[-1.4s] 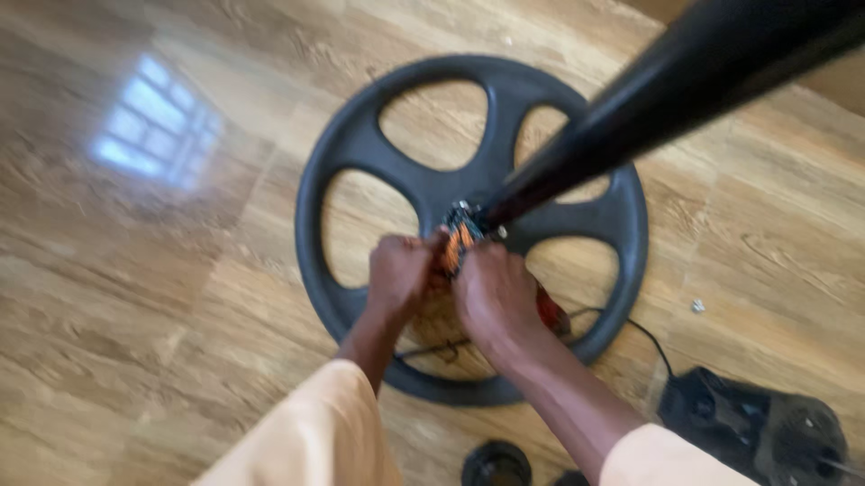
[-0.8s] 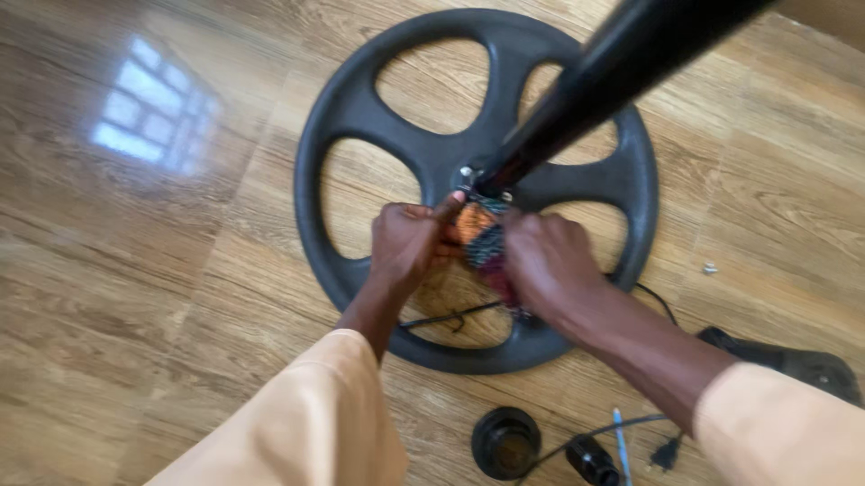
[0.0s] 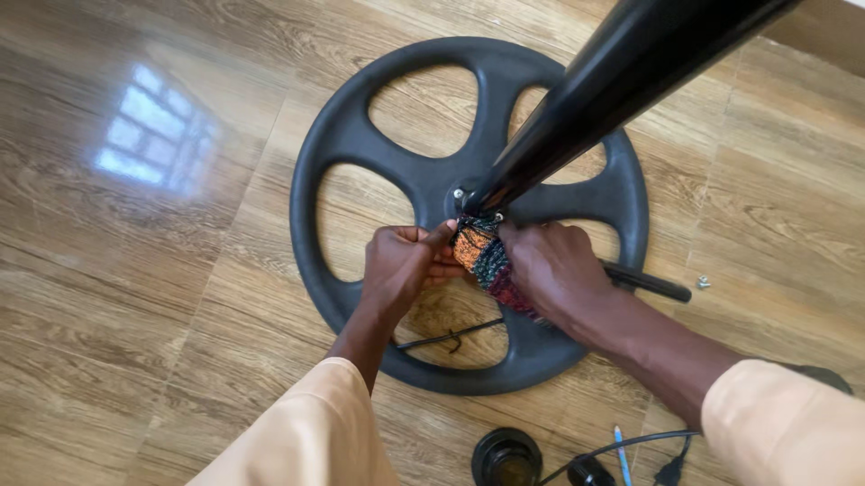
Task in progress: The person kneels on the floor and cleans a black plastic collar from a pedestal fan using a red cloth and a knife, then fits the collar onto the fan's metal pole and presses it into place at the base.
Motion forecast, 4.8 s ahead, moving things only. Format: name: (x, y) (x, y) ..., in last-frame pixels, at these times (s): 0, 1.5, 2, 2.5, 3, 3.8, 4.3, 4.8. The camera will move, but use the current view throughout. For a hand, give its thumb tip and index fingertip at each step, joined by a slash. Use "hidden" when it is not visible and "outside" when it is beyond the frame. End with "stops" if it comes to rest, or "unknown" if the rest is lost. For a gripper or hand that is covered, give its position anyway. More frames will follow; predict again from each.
red patterned knit cloth: (487, 262) (489, 259) (486, 300) (500, 297) (549, 293) (466, 295) (461, 271) (442, 253)
black-handled knife: (629, 277) hidden hidden (498, 337) (520, 309) (538, 321) (537, 342) hidden
black fan stand with round base and pole: (474, 211) (474, 211) (474, 211) (471, 215) (468, 208) (460, 200) stops
left hand: (454, 220)/(449, 250) (429, 215)/(434, 247) (489, 237)/(469, 139) (508, 200)/(491, 151) (528, 173)/(475, 132) (491, 200)/(453, 148) (438, 246)/(432, 226) (444, 250)/(431, 218)
right hand: (524, 259)/(515, 243) (507, 278)/(517, 271) (528, 324)/(519, 312) (525, 348)/(519, 339) (533, 330)/(539, 342) (522, 245)/(511, 264) (496, 272)/(499, 277) (468, 254)/(476, 249)

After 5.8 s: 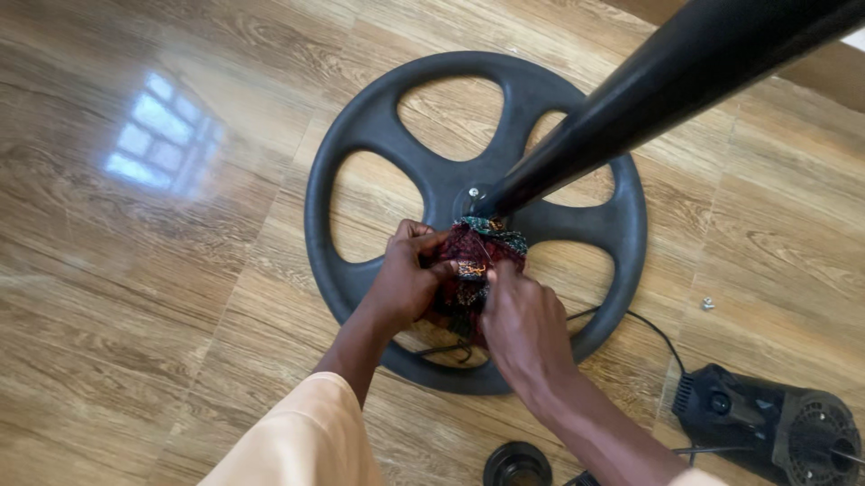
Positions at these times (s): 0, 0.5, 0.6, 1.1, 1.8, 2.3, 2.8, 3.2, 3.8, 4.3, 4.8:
red patterned knit cloth: (469, 267) (462, 259) (455, 255) (462, 251) (473, 280) (467, 284) (486, 338) (649, 474) outside (739, 485) (592, 429)
black-handled knife: hidden hidden (515, 372) (513, 396) hidden hidden (615, 459) (700, 469) outside outside outside
round black plastic collar: (518, 468) (518, 468) (518, 468) (518, 468) (518, 468) (518, 468) (518, 468) (513, 480) (536, 428) (572, 367) (509, 309)
left hand: (456, 270)/(455, 235) (450, 261)/(454, 233) (450, 261)/(455, 236) (451, 262)/(457, 235) (448, 266)/(453, 255) (445, 260)/(445, 261) (455, 354)/(466, 327) outside/(516, 448) (545, 476)/(544, 407) (590, 383)/(582, 354) (465, 291)/(535, 289)
right hand: (493, 277)/(499, 291) (476, 281)/(484, 267) (465, 272)/(472, 265) (469, 281)/(476, 271) (513, 286)/(512, 284) (507, 295)/(503, 297) (585, 387)/(568, 403) (645, 419)/(645, 412) (664, 458)/(645, 456) (785, 435)/(730, 423) (646, 412)/(622, 404)

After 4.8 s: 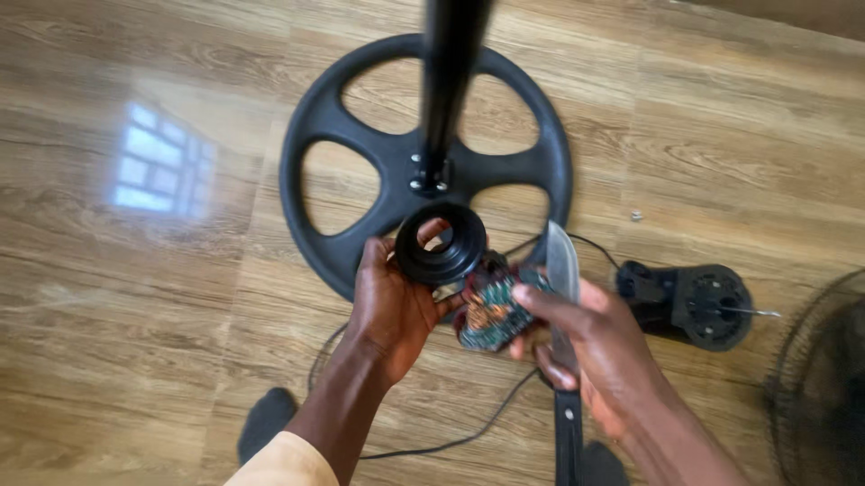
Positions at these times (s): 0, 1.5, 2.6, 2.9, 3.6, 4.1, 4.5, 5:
red patterned knit cloth: (495, 311) (485, 349) (450, 326) (451, 333) (444, 334) (445, 332) (465, 354) (447, 343)
black-handled knife: (566, 362) (544, 362) (546, 382) (547, 373) (527, 401) (533, 401) (492, 345) (539, 396)
round black plastic collar: (441, 243) (451, 305) (459, 303) (448, 314) (461, 316) (461, 320) (461, 342) (456, 321)
left hand: (394, 233)/(453, 223) (412, 297)/(449, 271) (426, 294)/(460, 276) (413, 298)/(453, 290) (425, 306)/(460, 309) (423, 312)/(457, 307) (429, 329)/(450, 314) (430, 302)/(475, 293)
right hand: (522, 289)/(520, 292) (501, 324)/(493, 324) (453, 330)/(472, 334) (460, 340)/(473, 320) (454, 337)/(463, 340) (454, 337)/(464, 338) (470, 346)/(478, 346) (456, 353)/(462, 353)

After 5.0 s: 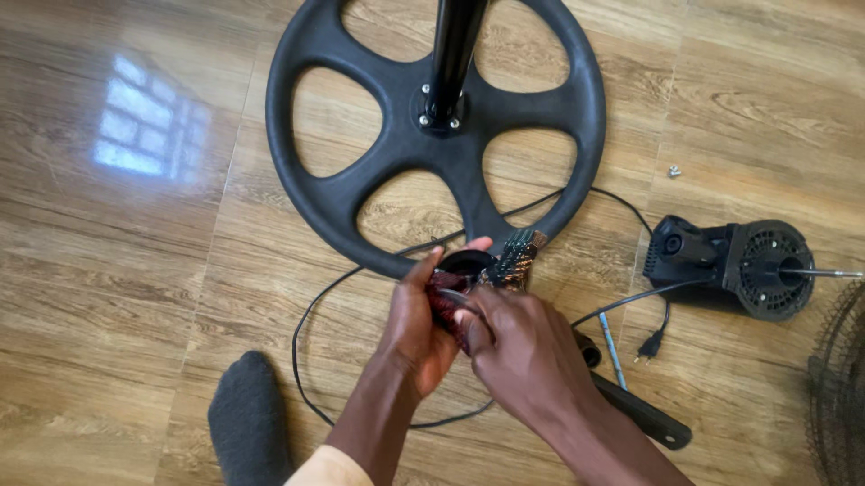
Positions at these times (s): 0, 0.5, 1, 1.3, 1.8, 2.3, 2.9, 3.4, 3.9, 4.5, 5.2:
red patterned knit cloth: (457, 300) (462, 289) (463, 300) (449, 280) (441, 300) (463, 292) (448, 321) (456, 318) (468, 339) (450, 319) (461, 333)
black-handled knife: (568, 364) (577, 358) (589, 368) (578, 359) (593, 362) (504, 278) (494, 329) (592, 387) (533, 380) (599, 390) (599, 393)
round black plastic collar: (466, 279) (475, 268) (444, 277) (462, 271) (449, 290) (416, 232) (438, 276) (432, 268) (469, 271) (438, 260) (479, 292)
left hand: (437, 253)/(491, 244) (446, 242)/(496, 224) (408, 252)/(457, 224) (425, 235)/(472, 220) (423, 242)/(469, 241) (363, 204)/(405, 180) (404, 229)/(447, 220) (377, 228)/(433, 215) (482, 270)/(476, 224) (433, 283)/(449, 217) (461, 261)/(498, 247)
right hand: (468, 311)/(475, 312) (474, 296)/(475, 301) (478, 314)/(489, 310) (469, 300)/(473, 294) (460, 333)/(458, 322) (479, 282)/(484, 293) (454, 316)/(465, 316) (482, 317)/(486, 310) (489, 314)/(480, 305) (492, 336)/(477, 290) (486, 321)/(480, 300)

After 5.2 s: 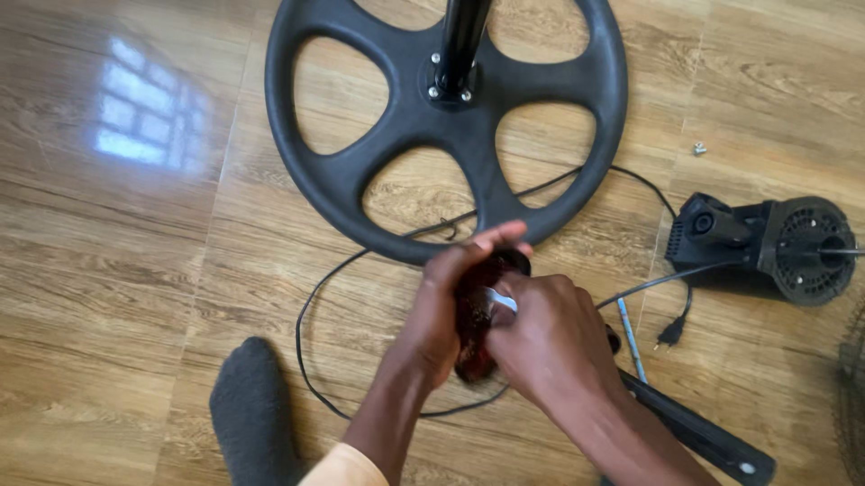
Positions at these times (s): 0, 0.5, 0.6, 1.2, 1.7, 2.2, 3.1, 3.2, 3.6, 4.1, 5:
red patterned knit cloth: (474, 321) (474, 334) (476, 334) (490, 274) (479, 288) (485, 283) (491, 331) (494, 333) (498, 324) (487, 329) (489, 321)
black-handled knife: (624, 385) (496, 317) (605, 401) (628, 322) (627, 301) (607, 349) (643, 357) (661, 342) (675, 345) (645, 336) (644, 370)
round black plastic collar: (495, 277) (486, 281) (491, 288) (479, 229) (493, 244) (496, 239) (480, 256) (473, 257) (482, 251) (494, 264) (511, 275)
left hand: (475, 242)/(515, 228) (451, 238)/(505, 259) (461, 235)/(514, 262) (470, 188)/(505, 184) (483, 191)/(525, 212) (482, 189)/(522, 202) (446, 199)/(498, 210) (443, 200)/(494, 210) (461, 195)/(507, 207) (482, 213)/(519, 225) (521, 238)/(549, 245)
right hand: (501, 308)/(493, 286) (476, 310)/(481, 312) (483, 315)/(483, 303) (515, 261)/(515, 254) (507, 284)/(490, 276) (498, 289)/(494, 266) (510, 312)/(497, 289) (527, 314)/(505, 295) (541, 301)/(520, 310) (513, 312)/(494, 302) (517, 300)/(509, 297)

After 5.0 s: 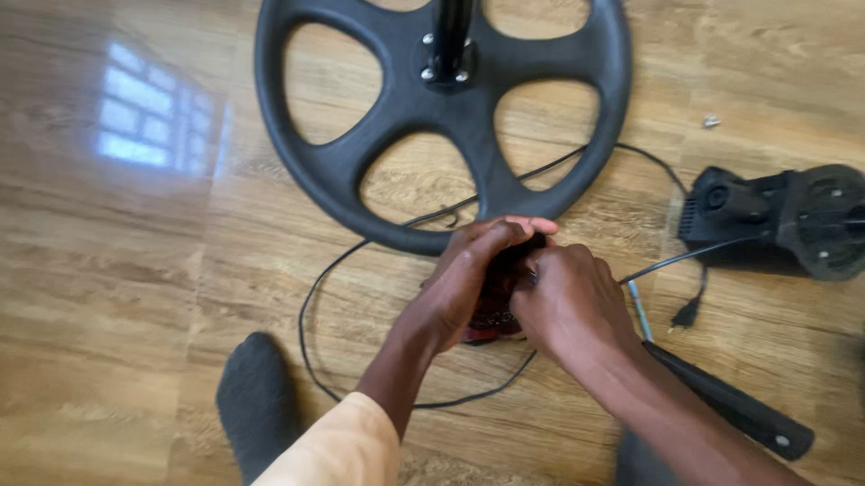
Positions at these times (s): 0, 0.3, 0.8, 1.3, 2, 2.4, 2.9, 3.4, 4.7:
red patterned knit cloth: (493, 308) (495, 303) (494, 286) (488, 300) (485, 338) (501, 329) (481, 337) (502, 315) (496, 285)
black-handled knife: (655, 354) (643, 366) (639, 337) (648, 315) (645, 336) (655, 348) (530, 286) (544, 271) (643, 365)
round black plastic collar: (514, 259) (511, 258) (470, 251) (480, 232) (508, 258) (500, 239) (507, 250) (504, 258) (496, 241)
left hand: (522, 220)/(552, 227) (511, 222)/(545, 217) (433, 229)/(492, 195) (460, 182)/(504, 187) (502, 218)/(541, 228) (481, 193)/(535, 194) (506, 223)/(539, 208) (500, 201)/(532, 212) (466, 205)/(509, 202)
right hand: (521, 286)/(513, 283) (518, 288)/(515, 287) (517, 269)/(521, 260) (517, 276)/(507, 267) (518, 302)/(509, 300) (519, 280)/(515, 275) (489, 283)/(484, 290) (528, 278)/(534, 258) (509, 267)/(527, 268)

